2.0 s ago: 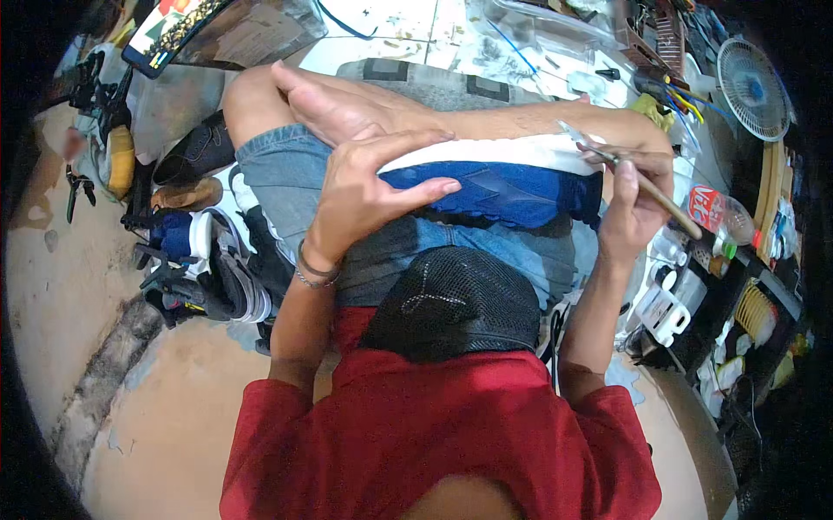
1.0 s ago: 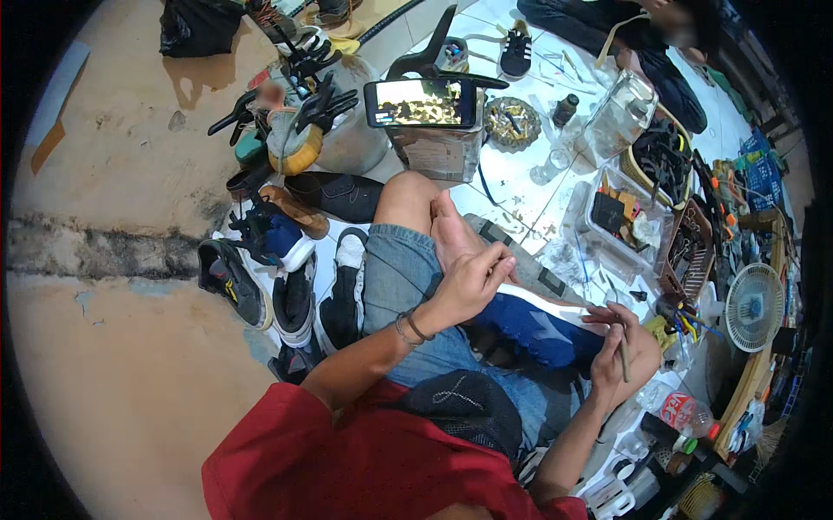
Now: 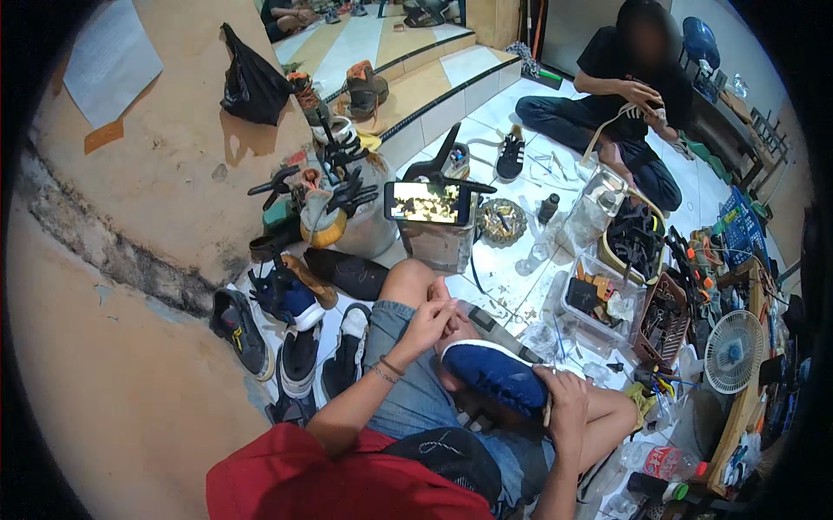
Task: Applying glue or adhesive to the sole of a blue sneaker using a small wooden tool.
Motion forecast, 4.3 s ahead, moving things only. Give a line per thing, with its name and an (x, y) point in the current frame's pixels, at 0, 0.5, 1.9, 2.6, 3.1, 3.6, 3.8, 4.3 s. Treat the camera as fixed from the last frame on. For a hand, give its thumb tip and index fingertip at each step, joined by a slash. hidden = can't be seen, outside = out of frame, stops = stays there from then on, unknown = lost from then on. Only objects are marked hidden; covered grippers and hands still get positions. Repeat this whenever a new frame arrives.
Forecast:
blue sneaker with white sole: (498, 373) (499, 375) (487, 356) (487, 358) (485, 359) (485, 359) (485, 362) (465, 370)
wooden-handled palette knife: (549, 400) (549, 400) (547, 368) (547, 369) (544, 368) (544, 366) (545, 371) (538, 361)
left hand: (455, 303)/(460, 324) (438, 295)/(437, 292) (444, 327)/(438, 285) (445, 321)/(439, 290) (444, 305)/(440, 293) (441, 301)/(442, 294) (444, 315)/(445, 313) (448, 316)/(483, 327)
right hand: (550, 390)/(542, 369) (548, 392)/(542, 370) (536, 361)/(534, 347) (537, 363)/(535, 350) (535, 362)/(533, 348) (535, 361)/(533, 346) (534, 363)/(532, 350) (518, 373)/(511, 356)

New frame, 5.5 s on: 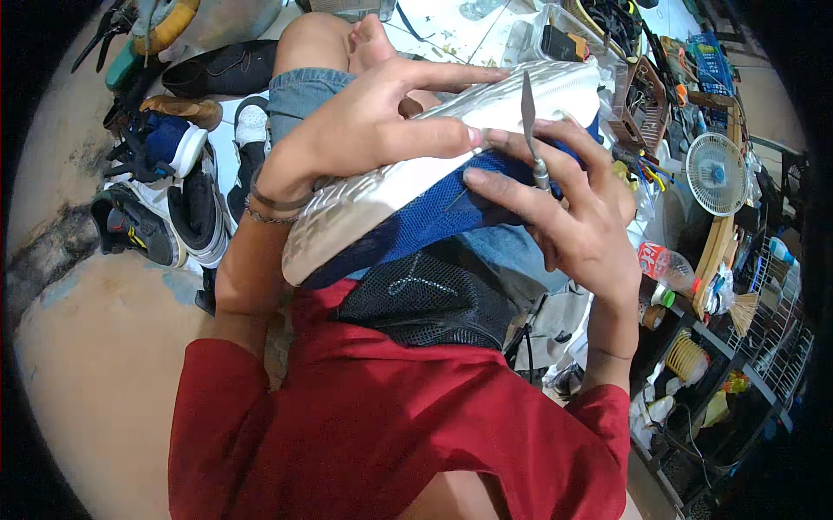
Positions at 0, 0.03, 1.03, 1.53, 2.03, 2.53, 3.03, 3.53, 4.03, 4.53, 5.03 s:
blue sneaker with white sole: (429, 188) (430, 187) (462, 141) (476, 146) (491, 165) (482, 176) (486, 193) (482, 192) (472, 190) (468, 216) (492, 220)
wooden-handled palette knife: (540, 172) (540, 171) (570, 166) (596, 193) (609, 199) (600, 194) (627, 214) (691, 219) (606, 163) (593, 175) (640, 196)
left hand: (464, 140)/(494, 80) (465, 141)/(495, 79) (476, 137)/(501, 52) (488, 154)/(529, 46) (508, 155)/(530, 49) (505, 148)/(514, 68) (523, 153)/(531, 90) (486, 125)/(509, 89) (483, 112)/(523, 78) (478, 129)/(521, 96) (502, 159)/(542, 100)
right hand: (528, 210)/(480, 177) (527, 212)/(480, 178) (505, 218)/(515, 183) (511, 232)/(514, 202) (513, 231)/(524, 204) (501, 246)/(519, 203) (492, 270)/(538, 205) (626, 270)/(616, 208) (558, 197)/(518, 174) (570, 215)/(517, 205) (588, 229)/(560, 213)

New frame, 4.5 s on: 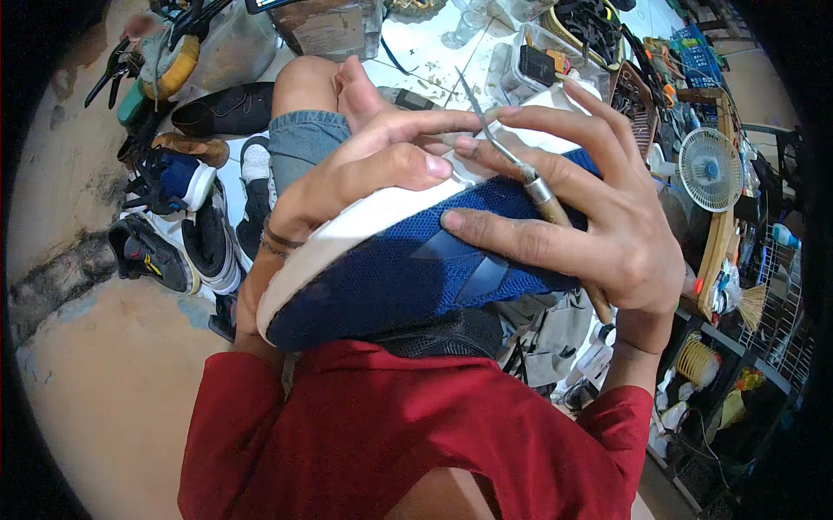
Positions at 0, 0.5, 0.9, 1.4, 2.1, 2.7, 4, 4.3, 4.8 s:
blue sneaker with white sole: (429, 240) (443, 242) (447, 250) (424, 197) (431, 176) (419, 186) (425, 199) (426, 195) (430, 175)
wooden-handled palette knife: (536, 191) (586, 203) (563, 210) (632, 310) (515, 298) (548, 97) (480, 21) (514, 1) (508, 12)
left hand: (430, 165)/(482, 126) (438, 189)/(494, 127) (437, 202)/(483, 146) (423, 171)/(447, 159) (420, 151)/(450, 144) (399, 164)/(434, 167) (363, 167)/(410, 186) (363, 164)/(411, 185) (390, 145)/(426, 163)
right hand: (521, 231)/(464, 227) (540, 242)/(502, 230) (535, 255)/(497, 238) (665, 453)/(692, 324) (662, 403)/(774, 380) (666, 101)/(616, 57) (475, 28)/(484, 24) (498, 4)/outside (504, 10)/(509, 9)

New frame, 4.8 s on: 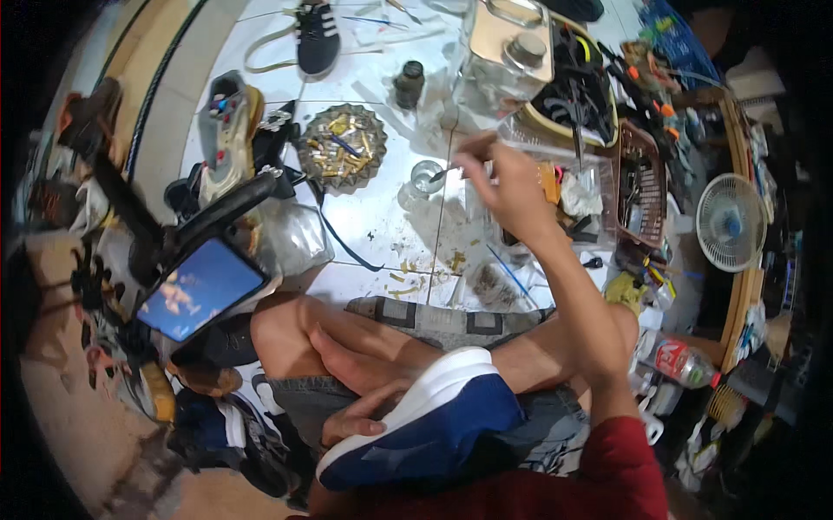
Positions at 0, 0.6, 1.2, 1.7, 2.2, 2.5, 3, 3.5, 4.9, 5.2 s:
blue sneaker with white sole: (427, 426) (447, 450) (461, 453) (457, 449) (454, 456) stops
wooden-handled palette knife: (469, 159) (532, 349) (515, 352) (517, 348) (520, 416) (504, 454) (501, 454) (496, 453) (503, 450) (503, 448)
left hand: (382, 425)/(423, 392) (431, 441)/(448, 408) (430, 483)/(443, 449) (410, 476)/(440, 458) (405, 474)/(440, 458) (407, 474)/(445, 459) (408, 474)/(445, 460) (405, 474)/(442, 459) (414, 480)/(450, 465) (415, 480)/(450, 463)
right hand: (462, 159)/(468, 148) (521, 353)/(522, 341) (505, 360)/(506, 340) (505, 355)/(502, 335) (513, 416)/(521, 404) (490, 451)/(498, 447) (480, 449)/(486, 450) (469, 452)/(474, 453) (488, 444)/(487, 447) (488, 442)/(487, 446)

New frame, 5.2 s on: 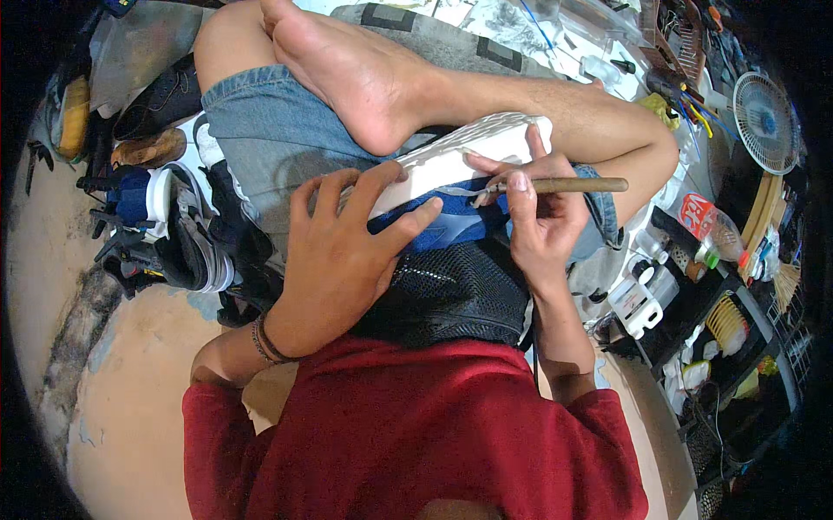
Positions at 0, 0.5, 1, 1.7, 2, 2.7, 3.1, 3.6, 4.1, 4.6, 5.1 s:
right hand: (509, 170)/(506, 181) (507, 177)/(504, 182) (517, 177)/(510, 182) (504, 174)/(492, 174) (507, 174)/(499, 186) (506, 180)/(498, 189) (506, 181)/(499, 191) (504, 181)/(503, 186) (513, 181)/(513, 186) (513, 180)/(509, 187) (496, 183)/(493, 194)

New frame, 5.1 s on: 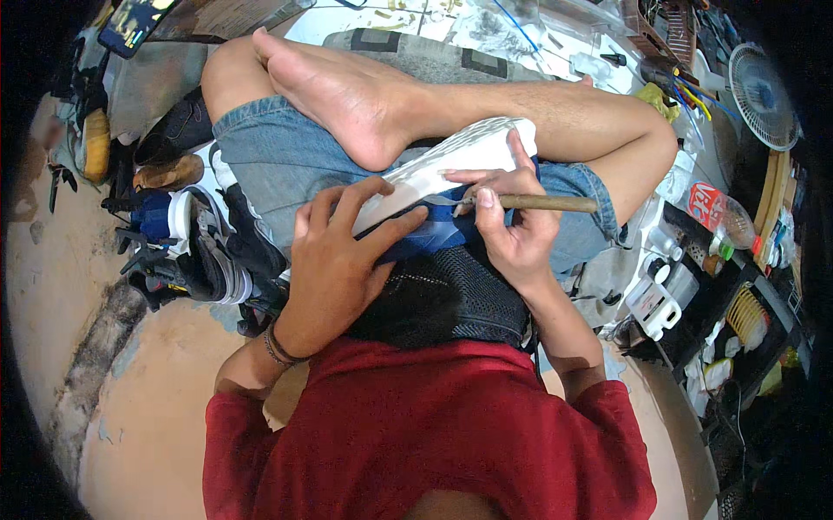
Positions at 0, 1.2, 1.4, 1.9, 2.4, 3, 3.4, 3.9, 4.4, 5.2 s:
blue sneaker with white sole: (432, 198) (449, 198) (447, 203) (450, 219) (434, 208) (435, 189) (404, 201) (401, 304) (417, 308) (396, 316)
wooden-handled palette knife: (508, 200) (545, 190) (575, 203) (551, 230) (552, 180) (544, 172) (522, 151) (587, 240) (607, 248) (548, 268)
left hand: (380, 261)/(423, 212) (407, 237)/(403, 198) (417, 190)/(399, 167) (465, 183)/(463, 171) (419, 97)/(411, 101) (400, 83)/(406, 102) (382, 80)/(391, 109) (365, 94)/(408, 100) (414, 199)/(460, 101) (411, 223)/(496, 123)
right hand: (478, 189)/(477, 200) (523, 182)/(514, 180) (557, 195)/(551, 189) (514, 218)/(524, 210) (548, 187)/(554, 176) (510, 201)/(521, 166) (505, 159)/(486, 141) (510, 257)/(501, 236) (530, 277)/(520, 241) (502, 311)/(462, 317)

